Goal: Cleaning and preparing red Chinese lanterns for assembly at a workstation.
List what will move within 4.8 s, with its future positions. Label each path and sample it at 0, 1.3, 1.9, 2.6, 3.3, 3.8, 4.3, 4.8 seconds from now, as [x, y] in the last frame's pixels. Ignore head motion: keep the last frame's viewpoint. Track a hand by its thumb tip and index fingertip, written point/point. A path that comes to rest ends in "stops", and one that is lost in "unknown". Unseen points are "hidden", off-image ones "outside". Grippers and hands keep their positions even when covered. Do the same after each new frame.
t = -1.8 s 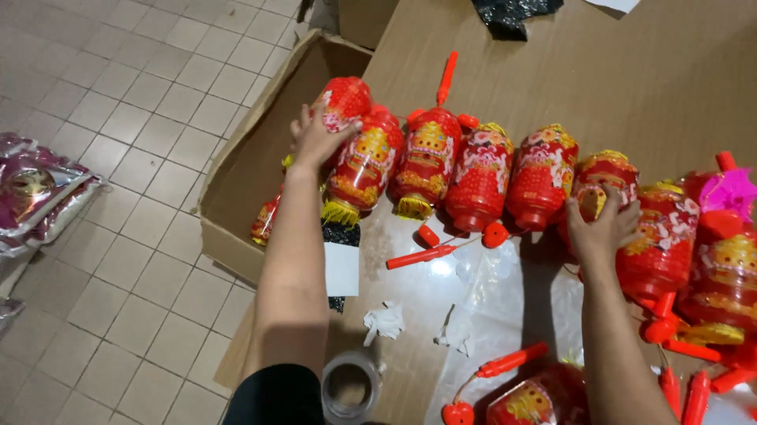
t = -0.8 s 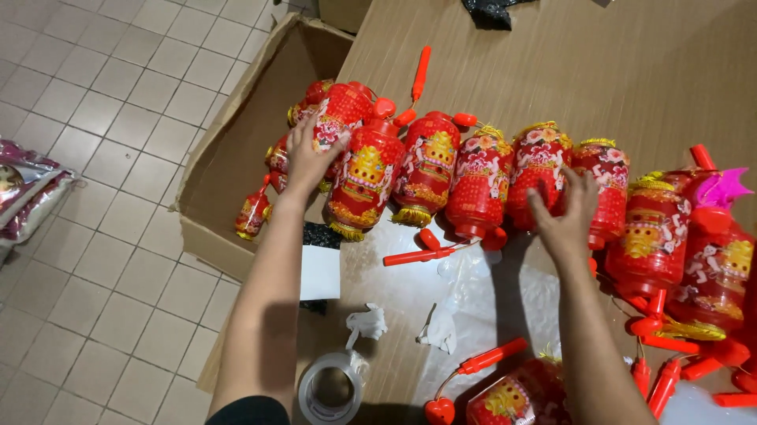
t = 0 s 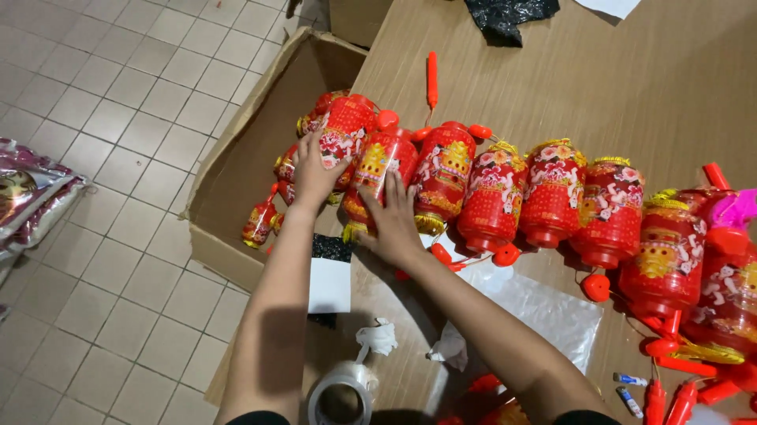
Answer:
red lantern with gold tassel: [344, 132] [334, 134] [339, 129] [351, 124] [323, 147] [354, 262] [418, 262] [417, 256]
red lantern with gold tassel: [380, 175] [390, 151] [390, 151] [390, 151] [386, 144] [386, 152] stops
red lantern with gold tassel: [442, 172] [441, 156] [454, 141] stops
red lantern with gold tassel: [492, 196] [492, 196] [488, 191] [503, 168] [502, 172] [502, 172] [504, 169] [501, 177]
left hand: [349, 160]/[323, 130] [341, 160]/[315, 138] [351, 159]/[315, 131] [355, 154]/[320, 126] [336, 181]/[298, 157] [356, 291]/[322, 256] [412, 284]/[380, 248] [391, 215]/[366, 196]
right hand: [355, 232]/[357, 185] [426, 195]/[440, 150] [466, 200]/[508, 163] [480, 166]/[517, 137] [384, 213]/[367, 173] [399, 196]/[377, 169] [474, 197]/[491, 169] [476, 200]/[491, 181]

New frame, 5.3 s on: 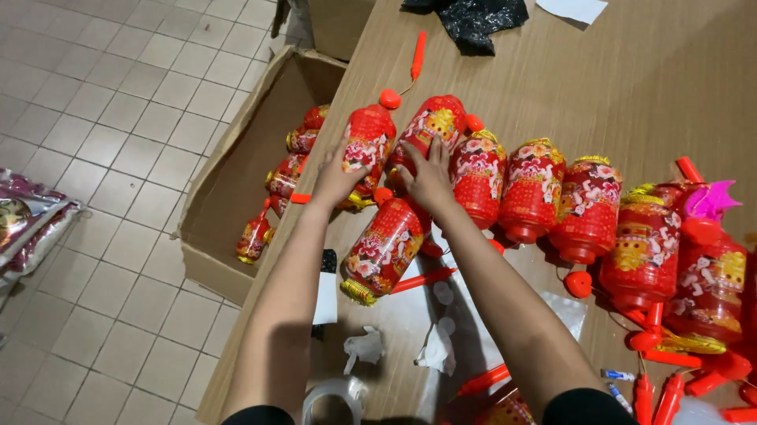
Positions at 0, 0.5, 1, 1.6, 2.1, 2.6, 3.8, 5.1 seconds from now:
red lantern with gold tassel: [386, 246] [386, 246] [393, 274] [383, 275] [385, 277] [385, 272] [384, 284] [384, 284]
red lantern with gold tassel: [428, 136] [418, 160] stops
red lantern with gold tassel: [477, 178] [477, 178] [469, 200] [463, 222] stops
red lantern with gold tassel: [531, 190] [531, 190] [531, 190] [530, 190] [523, 214] [521, 233] stops
crumpled white tissue: [436, 348] [436, 348] [436, 348] [436, 348] [436, 348] [436, 348] [422, 358] [471, 391]
left hand: [372, 169]/[348, 136] [378, 173]/[345, 147] [400, 276]/[375, 233] [394, 261]/[361, 236] [369, 244]/[344, 230] [376, 289]/[363, 264] [367, 360]/[365, 349] outside/[462, 415]
right hand: [398, 168]/[404, 144] [428, 183]/[428, 166] [458, 226]/[465, 204] [513, 229]/[528, 204] [510, 264]/[520, 241] [558, 282]/[566, 263] [432, 357]/[429, 347] [461, 394]/[464, 383]

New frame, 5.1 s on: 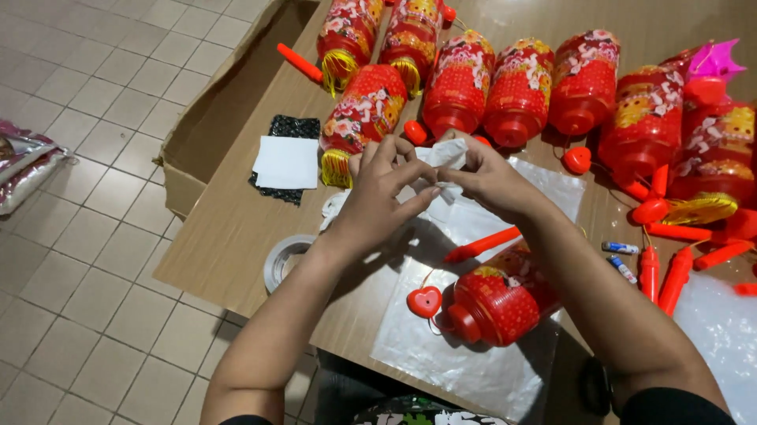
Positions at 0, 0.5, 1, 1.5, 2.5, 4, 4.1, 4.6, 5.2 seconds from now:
red lantern with heart handle: [505, 295] [505, 295] [505, 295] [486, 255] [478, 265] [460, 269] [463, 269] [457, 267] [454, 262]
crumpled white tissue: [441, 163] [466, 199] [460, 199] [466, 244] [487, 218] [467, 223] [471, 231] [460, 210] [469, 229]
left hand: [436, 190]/[430, 182] [461, 207]/[452, 203] [461, 201]/[462, 187] [462, 237]/[470, 230] [481, 225]/[479, 219] [462, 229]/[458, 225] [464, 239]/[462, 234] [455, 215]/[451, 211] [462, 235]/[459, 231]
right hand: [430, 172]/[433, 158] [494, 183]/[488, 166] [533, 212]/[541, 185] [501, 272]/[555, 239] [466, 335]/[512, 261] [445, 352]/[501, 288] [445, 352]/[505, 291] [443, 348]/[501, 294] [445, 341]/[499, 287]

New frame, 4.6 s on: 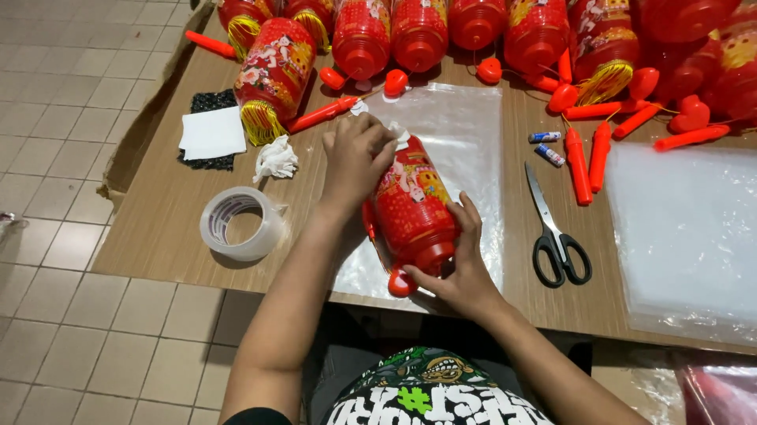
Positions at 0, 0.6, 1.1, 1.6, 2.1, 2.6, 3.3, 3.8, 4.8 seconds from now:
red lantern with heart handle: [413, 201] [410, 199] [399, 197] [402, 194] [396, 200] [395, 204] [400, 196] [403, 198] [395, 200]
crumpled white tissue: [399, 137] [410, 152] [423, 191] [415, 170] [385, 144] [402, 177] [407, 170] [392, 151] [419, 192]
left hand: [396, 144]/[392, 143] [406, 162]/[403, 159] [423, 201]/[416, 198] [414, 178]/[409, 176] [384, 152]/[379, 151] [400, 185]/[397, 182] [407, 184]/[403, 180] [397, 163]/[392, 161] [418, 204]/[416, 200]
right hand: [406, 269]/[448, 199] [409, 266]/[449, 198] [404, 269]/[436, 200] [402, 268]/[449, 198] [410, 274]/[437, 200] [407, 280]/[428, 206] [420, 269]/[435, 203] [403, 275]/[446, 199] [404, 274]/[432, 203]

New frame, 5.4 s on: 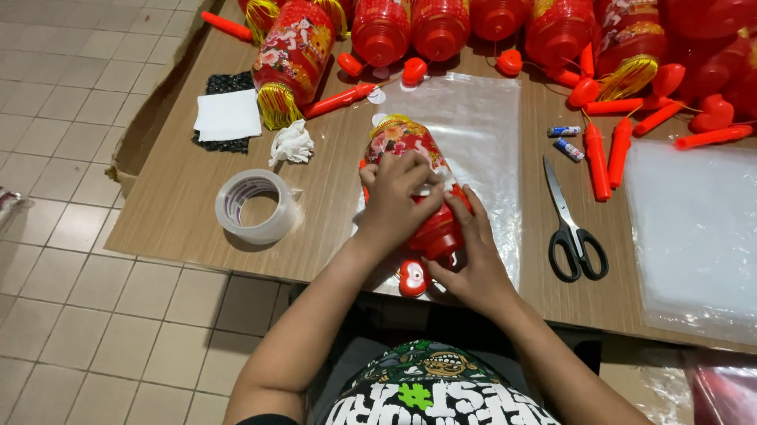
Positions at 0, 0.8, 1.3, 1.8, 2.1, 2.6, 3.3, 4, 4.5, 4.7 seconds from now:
crumpled white tissue: [442, 179] [457, 195] [409, 134] [424, 144] [410, 123] [440, 159] [438, 169] [451, 193] [411, 125] [445, 167]
left hand: [443, 190]/[435, 188] [454, 207]/[451, 203] [408, 142]/[403, 141] [422, 155]/[417, 153] [410, 132]/[405, 131] [439, 165]/[432, 163] [435, 184]/[430, 179] [445, 206]/[442, 200] [410, 133]/[405, 132] [440, 176]/[435, 172]
right hand: [424, 264]/[445, 192] [437, 251]/[478, 187] [424, 260]/[453, 198] [433, 256]/[467, 196] [426, 260]/[476, 194] [427, 255]/[474, 186] [419, 259]/[460, 189] [425, 257]/[478, 188] [418, 263]/[473, 190] [428, 253]/[478, 192]

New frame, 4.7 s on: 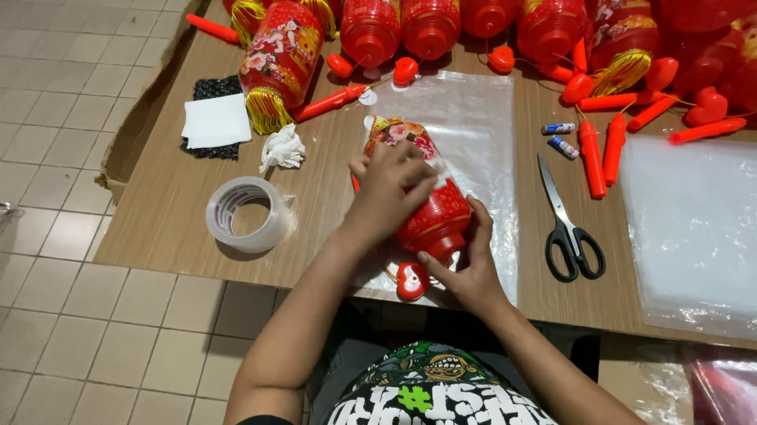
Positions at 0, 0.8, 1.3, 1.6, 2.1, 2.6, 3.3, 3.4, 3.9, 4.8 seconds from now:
crumpled white tissue: [439, 172] [432, 158] [412, 128] [450, 194] [402, 134] [420, 139] [431, 163] [408, 139] [431, 177] [420, 136]
left hand: [433, 182]/[429, 177] [431, 172]/[429, 167] [412, 139]/[407, 137] [452, 206]/[445, 206] [400, 143]/[396, 140] [418, 148]/[414, 145] [428, 176]/[421, 171] [406, 145]/[401, 144] [429, 185]/[422, 183] [419, 143]/[416, 138]
right hand: [424, 260]/[472, 197] [418, 265]/[463, 199] [416, 266]/[454, 202] [424, 265]/[464, 202] [420, 270]/[450, 208] [423, 269]/[455, 208] [423, 271]/[470, 196] [423, 275]/[460, 201] [424, 274]/[459, 201] [424, 267]/[468, 200]

